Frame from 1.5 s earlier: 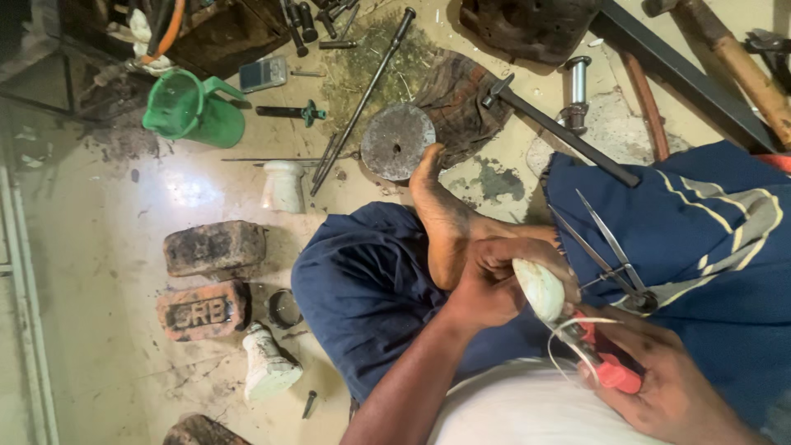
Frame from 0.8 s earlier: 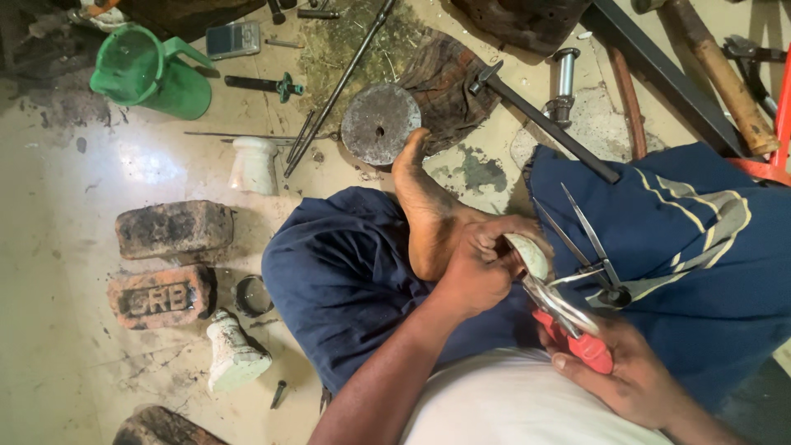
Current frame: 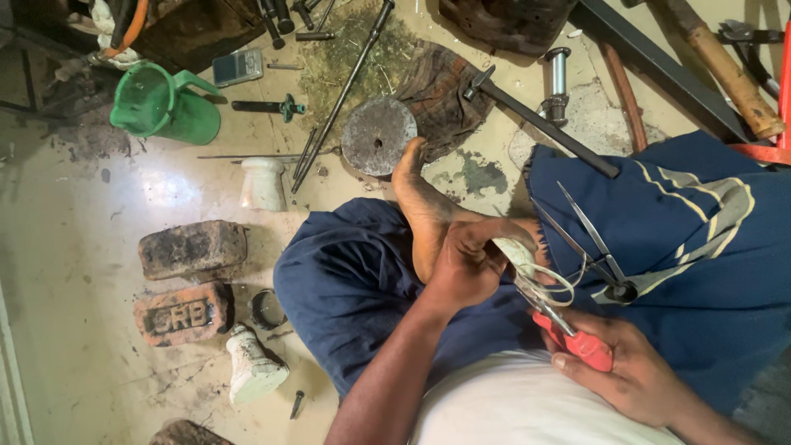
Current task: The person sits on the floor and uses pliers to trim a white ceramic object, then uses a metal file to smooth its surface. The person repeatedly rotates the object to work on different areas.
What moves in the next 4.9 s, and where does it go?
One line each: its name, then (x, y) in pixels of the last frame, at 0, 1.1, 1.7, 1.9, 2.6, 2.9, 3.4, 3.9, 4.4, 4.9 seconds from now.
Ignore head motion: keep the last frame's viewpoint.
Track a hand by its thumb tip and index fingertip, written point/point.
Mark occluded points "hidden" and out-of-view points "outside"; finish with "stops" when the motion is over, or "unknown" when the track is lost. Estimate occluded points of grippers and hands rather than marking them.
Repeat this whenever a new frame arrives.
white domed cap: (515, 256) (509, 273) (488, 290) (519, 296) (507, 279) (514, 288) (514, 288) (518, 293) (512, 272) (519, 276)
red-handled snips: (559, 321) (662, 321) (711, 244) (694, 244) stops
thin curled white trimming strip: (549, 286) hidden (507, 167) stops
left hand: (506, 255)/(531, 247) (496, 262)/(524, 250) (515, 272)/(505, 249) (536, 288)/(538, 268) (478, 297)/(482, 256) (497, 311)/(500, 276) (479, 297)/(496, 282) (489, 295)/(496, 291) (481, 272)/(495, 269) (509, 300)/(513, 289)
right hand: (556, 363)/(540, 330) (636, 343)/(629, 321) (659, 278)/(664, 266) (570, 318)/(562, 260) (552, 285)/(540, 251) (554, 282)/(545, 253) (547, 287)/(535, 256) (556, 277)/(540, 271) (551, 260)/(532, 250) (526, 307)/(521, 258)

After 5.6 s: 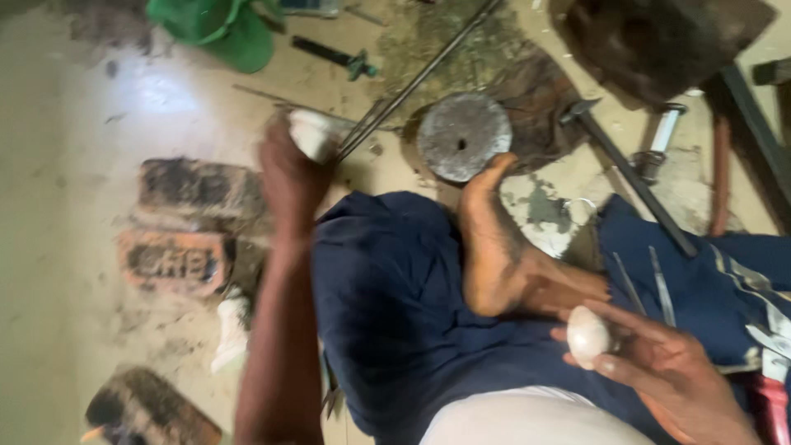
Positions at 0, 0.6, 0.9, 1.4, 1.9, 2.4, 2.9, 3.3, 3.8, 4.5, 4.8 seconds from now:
white domed cap: (588, 336) (644, 326) (612, 371) (600, 401) (597, 398) (591, 388) (587, 406) outside outside outside outside
smooth white vase-shaped vessel: (314, 133) (418, 270) (562, 415) (553, 426) (551, 432) (556, 437) outside outside outside outside outside
left hand: (334, 140)/(282, 114) (420, 302)/(404, 234) outside/(549, 353) outside/(558, 358) outside/(564, 341) outside/(575, 347) outside/(581, 358) outside/(583, 365) outside/(600, 415) outside/(640, 440) outside
right hand: (601, 362)/(589, 312) (645, 365)/(652, 298) (617, 419)/(646, 311) outside/(649, 318) outside/(643, 314) outside/(638, 315) outside/(639, 323) outside/(662, 366) outside outside outside

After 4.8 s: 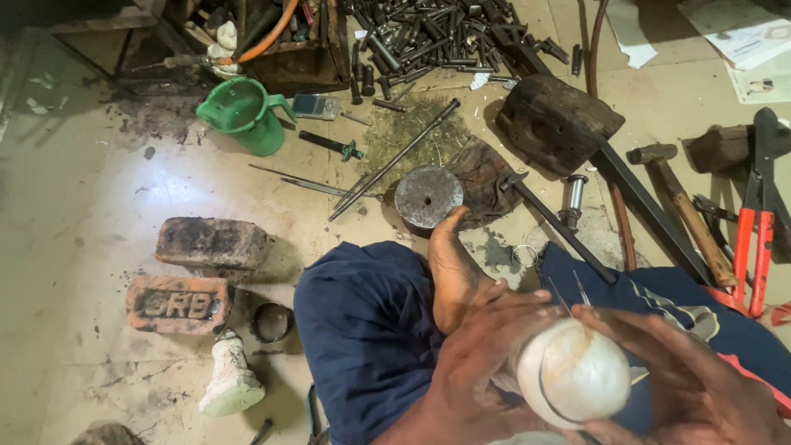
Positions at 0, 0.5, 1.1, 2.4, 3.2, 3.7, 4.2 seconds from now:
white domed cap: (583, 372) (593, 395) (584, 381) (542, 326) (538, 322) (538, 323) (553, 329)
smooth white vase-shaped vessel: (529, 372) (537, 369) (534, 363) (520, 348) (547, 365) (546, 365) (524, 349)
left hand: (570, 429)/(545, 321) (577, 409)/(546, 323) (575, 401)/(551, 328) (554, 388)/(519, 291) (556, 385)/(516, 283) (556, 386)/(519, 286) (564, 388)/(527, 288)
right hand: (591, 411)/(632, 310) (609, 435)/(603, 341) (594, 443)/(639, 346) (582, 355)/(583, 307) (602, 344)/(595, 312) (600, 341)/(593, 313) (560, 376)/(576, 282)

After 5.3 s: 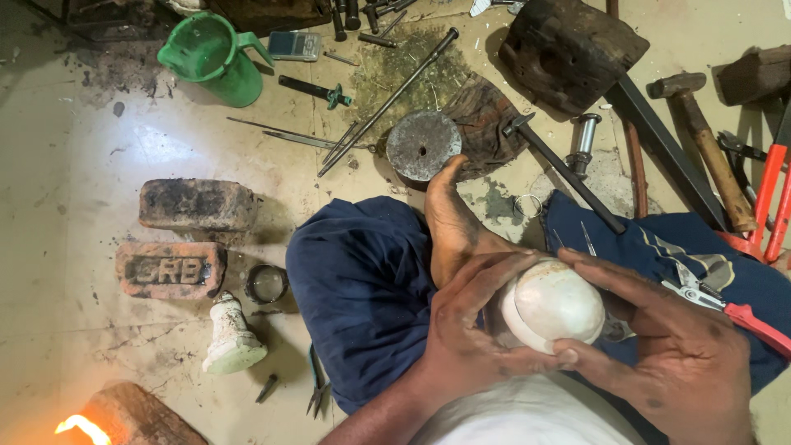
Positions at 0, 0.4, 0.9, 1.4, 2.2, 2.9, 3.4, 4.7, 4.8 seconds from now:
white domed cap: (559, 305) (559, 304) (588, 349) (603, 389) (626, 393) (594, 374) (607, 277) (443, 334) (443, 334)
smooth white vase-shaped vessel: (510, 311) (516, 314) (539, 330) (552, 333) (554, 322) (547, 319) (481, 306) (457, 290) (457, 290)
metal divider compass: (577, 244) (577, 244) (577, 244) (577, 244) (577, 244) (577, 244) (577, 244) (565, 296) (566, 329)
left hand: (572, 361)/(529, 260) (567, 358)/(527, 261) (583, 387)/(542, 294) (579, 409)/(523, 324) (576, 406)/(507, 310) (583, 391)/(510, 307) (486, 344)/(488, 264) (413, 326)/(445, 303) (421, 332)/(449, 305)
right hand: (562, 346)/(583, 264) (560, 348)/(580, 256) (587, 385)/(633, 288) (700, 378)/(670, 337) (694, 404)/(691, 337) (594, 398)/(631, 313) (600, 305)/(634, 242) (588, 349)/(585, 330) (588, 369)/(584, 352)

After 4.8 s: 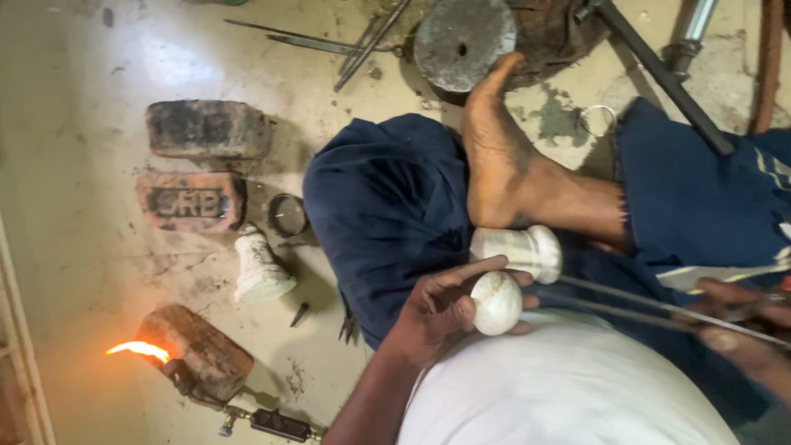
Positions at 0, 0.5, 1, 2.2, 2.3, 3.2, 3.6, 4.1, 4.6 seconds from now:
white domed cap: (496, 303) (499, 309) (509, 313) (520, 320) (520, 320) (518, 319) (517, 320) (519, 323) (518, 330)
metal divider compass: (667, 311) (651, 335) (650, 338) (642, 328) (642, 331) (643, 343) (640, 340) (642, 330) (640, 332)
left hand: (468, 303)/(506, 263) (480, 316)/(508, 270) (505, 335)/(516, 279) (518, 359)/(528, 288) (517, 356)/(527, 289) (517, 353)/(526, 286) (516, 356)/(524, 288) (515, 358)/(524, 289) (515, 364)/(525, 294)
right hand: (679, 332)/(676, 309) (670, 347)/(661, 308) (661, 358)/(651, 307) (665, 325)/(663, 308) (663, 324)/(657, 313) (652, 366)/(639, 319) (653, 359)/(647, 330) (649, 340)/(643, 313) (644, 338)/(637, 311)

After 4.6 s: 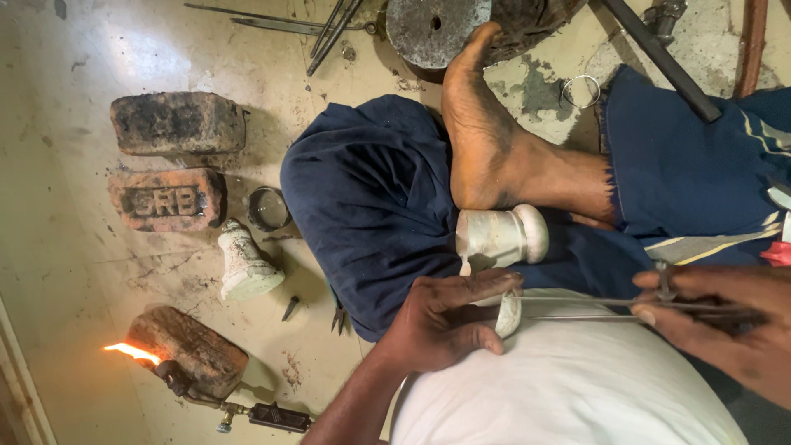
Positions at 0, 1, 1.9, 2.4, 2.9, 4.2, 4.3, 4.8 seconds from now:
white domed cap: (508, 314) (510, 319) (503, 304) (496, 302) (502, 305) (487, 290) (491, 291) (484, 291)
metal divider compass: (633, 310) (636, 307) (633, 303) (632, 329) (632, 331) (622, 306) (626, 310) (617, 316)
left hand: (505, 349)/(515, 277) (504, 362)/(509, 278) (494, 355)/(503, 264) (496, 351)/(508, 269) (501, 348)/(507, 263) (499, 336)/(496, 249) (501, 337)/(504, 249) (468, 325)/(489, 250)
right hand: (643, 314)/(635, 286) (651, 306)/(653, 287) (648, 300)/(651, 281) (660, 354)/(652, 311) (663, 359)/(641, 321) (632, 316)/(637, 294) (639, 320)/(640, 299) (647, 333)/(640, 320)

